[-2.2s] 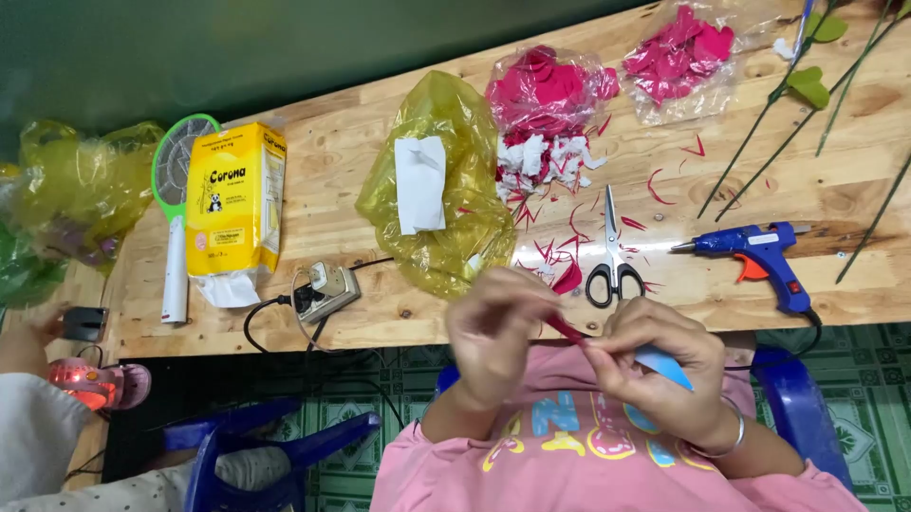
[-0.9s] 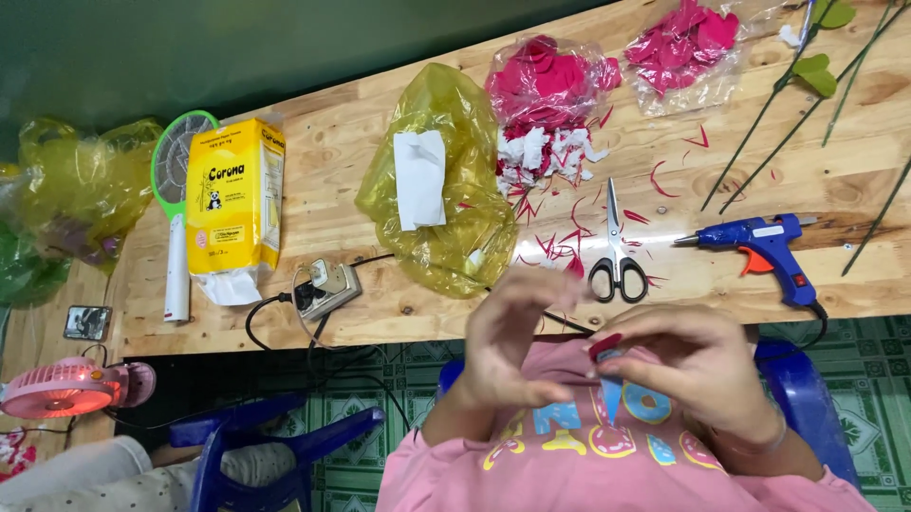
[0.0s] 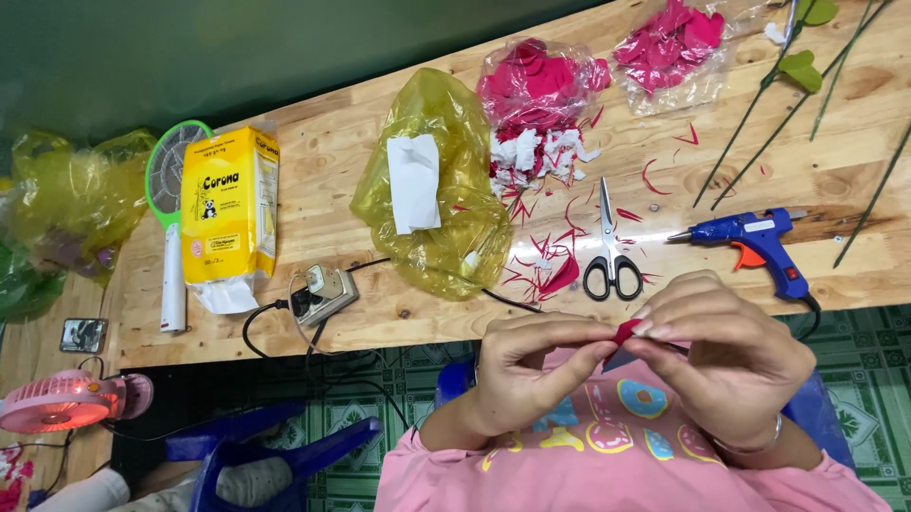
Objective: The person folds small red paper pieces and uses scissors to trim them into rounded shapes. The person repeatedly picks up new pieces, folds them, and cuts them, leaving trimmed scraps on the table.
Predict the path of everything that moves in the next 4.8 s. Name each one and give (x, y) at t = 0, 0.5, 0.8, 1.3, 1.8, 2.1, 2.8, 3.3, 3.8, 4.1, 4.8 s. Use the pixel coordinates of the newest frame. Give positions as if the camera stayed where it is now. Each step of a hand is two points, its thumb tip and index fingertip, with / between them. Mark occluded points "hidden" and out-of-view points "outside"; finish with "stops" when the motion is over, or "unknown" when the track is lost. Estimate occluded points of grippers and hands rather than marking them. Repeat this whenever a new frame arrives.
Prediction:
blue petal-shaped template: (619, 358) (602, 321) (614, 317) (625, 340) (621, 346) (622, 345) (602, 353) (568, 354) (607, 344) (594, 324) (529, 298)
red paper petal: (626, 331) (614, 315) (631, 308) (638, 334) (632, 338) (632, 336) (611, 342) (572, 330) (610, 319) (599, 305) (524, 286)
left hand: (607, 351)/(609, 332) (605, 331)/(599, 305) (591, 333)/(593, 316) (585, 353)/(587, 335) (572, 360)/(582, 341) (578, 357)/(583, 339) (588, 358)/(597, 342) (557, 360)/(564, 341) (598, 351)/(585, 333) (575, 326)/(561, 309) (517, 304)/(491, 309)
right hand: (624, 347)/(658, 334) (616, 327)/(621, 306) (621, 321)/(631, 307) (631, 346)/(641, 328) (632, 351)/(638, 337) (635, 350)/(642, 342) (609, 357)/(620, 354) (582, 347)/(585, 337) (640, 287)/(640, 279) (616, 286)/(632, 280) (625, 277)/(633, 267)

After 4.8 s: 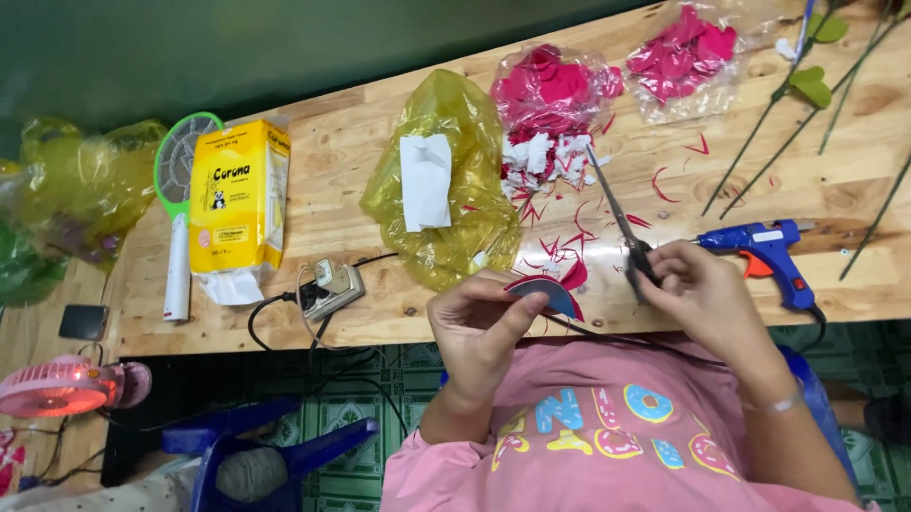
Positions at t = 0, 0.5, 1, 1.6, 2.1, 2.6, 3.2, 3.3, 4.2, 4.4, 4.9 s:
black-handled scissors: (631, 242) (594, 350) (594, 351) (597, 353) (597, 353) (599, 353) (604, 367) (605, 367) stops
blue petal-shaped template: (551, 294) (538, 294) (532, 305) (538, 311) (534, 310) (531, 309) (565, 336) (565, 336) (563, 343) stops
red paper petal: (547, 282) (530, 282) (525, 291) (526, 300) (522, 299) (518, 299) (552, 320) (552, 320) (548, 330) stops
left hand: (539, 300)/(513, 303) (523, 302)/(495, 310) (521, 311)/(492, 319) (526, 316)/(496, 327) (523, 315)/(494, 326) (520, 315)/(489, 326) (556, 341)/(525, 341) (558, 341)/(530, 341) (554, 350)/(521, 346) stops
right hand: (638, 281)/(647, 271) (600, 422)/(599, 361) (594, 402)/(604, 365) (596, 408)/(606, 371) (597, 400)/(605, 373) (602, 387)/(606, 377) (615, 438)/(605, 382) (614, 436)/(605, 385) (603, 423)/(613, 382) (603, 421)/(613, 384) (607, 400)/(617, 383)

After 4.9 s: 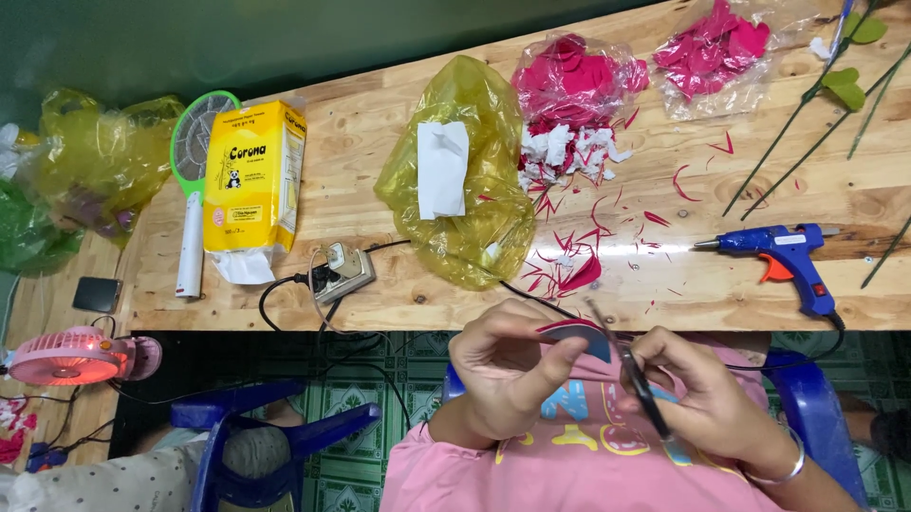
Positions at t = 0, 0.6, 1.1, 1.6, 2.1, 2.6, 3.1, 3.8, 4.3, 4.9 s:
black-handled scissors: (628, 363) (652, 374) (646, 365) (785, 289) (743, 279) (624, 384) (622, 385) (634, 390) (638, 394) (652, 399)
blue petal-shaped template: (587, 337) (621, 362) (607, 354) (320, 272) (547, 327) (577, 374) (581, 375) (589, 377) (589, 381) (592, 386)
red paper petal: (571, 324) (609, 345) (598, 342) (587, 347) (577, 352) (566, 356) (568, 360) (575, 363) stops
left hand: (579, 345)/(548, 336) (617, 368)/(601, 344) (609, 359)/(597, 337) (283, 321)/(309, 301) (541, 332)/(527, 318) (570, 382)/(547, 359) (578, 381)/(551, 358) (587, 380)/(568, 361) (583, 385)/(564, 362) (587, 390)/(571, 363)
right hand: (621, 398)/(632, 381) (671, 445)/(656, 396) (659, 437)/(655, 385) (755, 368)/(738, 306) (729, 352)/(706, 319) (651, 478)/(626, 409) (640, 468)/(628, 392) (646, 450)/(650, 410) (658, 449)/(664, 415) (675, 448)/(675, 415)

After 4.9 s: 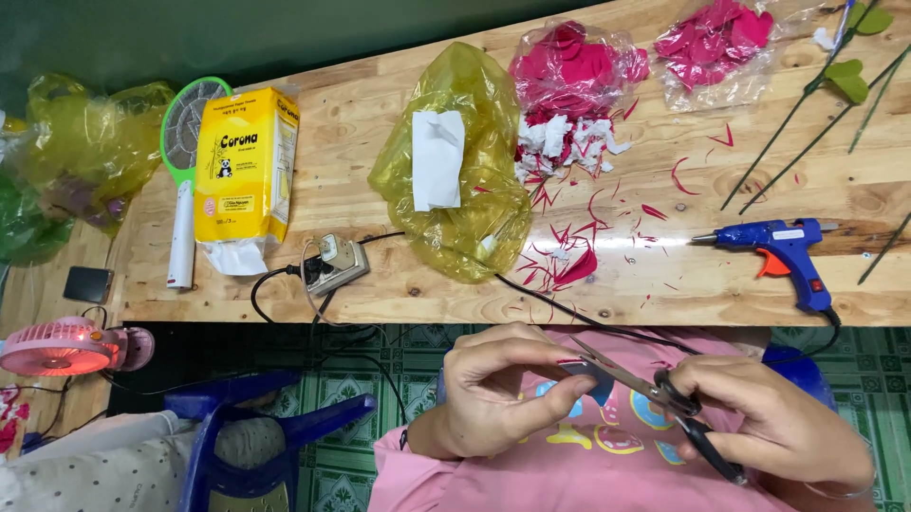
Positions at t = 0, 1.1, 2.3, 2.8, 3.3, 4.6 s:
black-handled scissors: (653, 393) (675, 399) (678, 408) (682, 413) (686, 415) (695, 414)
blue petal-shaped template: (595, 381) (620, 394) (620, 404) stops
red paper petal: (576, 364) (612, 371) (603, 382) (598, 384) (597, 385) (603, 383)
left hand: (590, 385)/(574, 357) (606, 402)/(606, 367) (611, 413)/(614, 379) (606, 417)/(610, 387) (608, 417)/(603, 394) (614, 418)/(612, 389)
right hand: (677, 443)/(676, 409) (714, 478)/(712, 426) (711, 454)/(726, 430) (715, 455)/(736, 436) (720, 455)/(742, 440) (727, 454)/(752, 439)

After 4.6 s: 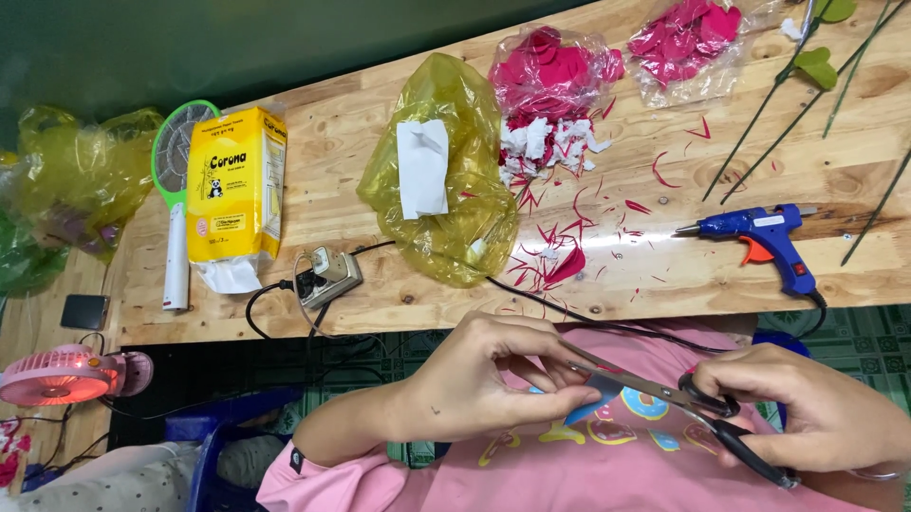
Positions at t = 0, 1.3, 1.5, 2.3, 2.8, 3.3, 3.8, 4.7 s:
black-handled scissors: (676, 398) (681, 402) (667, 363) (583, 263) stops
blue petal-shaped template: (594, 397) (592, 395) (576, 355) (593, 309) (620, 259) (592, 256) stops
red paper petal: (581, 371) hidden hidden (575, 301) (554, 280) (591, 334) (598, 319) hidden
left hand: (592, 405)/(590, 377) (585, 406)/(572, 387) (565, 376)/(568, 348) (584, 312)/(564, 296) (565, 298)/(554, 277) (598, 358)/(596, 329) (577, 317)/(576, 305) (557, 288)/(563, 274)
right hand: (712, 437)/(737, 421) (714, 444)/(741, 426) (710, 389)/(706, 382) (586, 321)/(583, 308) (626, 256)/(629, 233) (618, 336)/(607, 316) (604, 319)/(600, 297) outside

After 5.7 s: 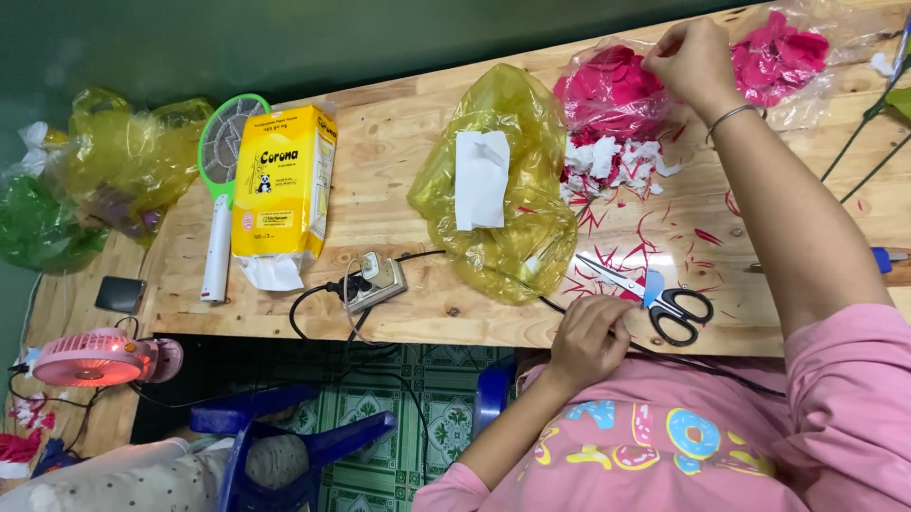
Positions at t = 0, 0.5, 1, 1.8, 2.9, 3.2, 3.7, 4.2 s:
red paper petal: hidden (641, 49) (644, 242) (729, 377) (731, 426) (761, 391) (753, 385) (740, 386)
left hand: (620, 317)/(631, 306) (615, 319)/(630, 304) (664, 294)/(632, 272) (694, 391)/(690, 364) (709, 417)/(718, 413) (725, 399)/(727, 380) (731, 390)/(721, 380) (723, 394)/(712, 378)
right hand: (647, 59)/(654, 62) (629, 54)/(650, 57) (630, 259)/(653, 239) (737, 403)/(769, 380) (782, 423)/(736, 403) (768, 396)/(767, 383) (759, 392)/(763, 382) (740, 403)/(765, 404)

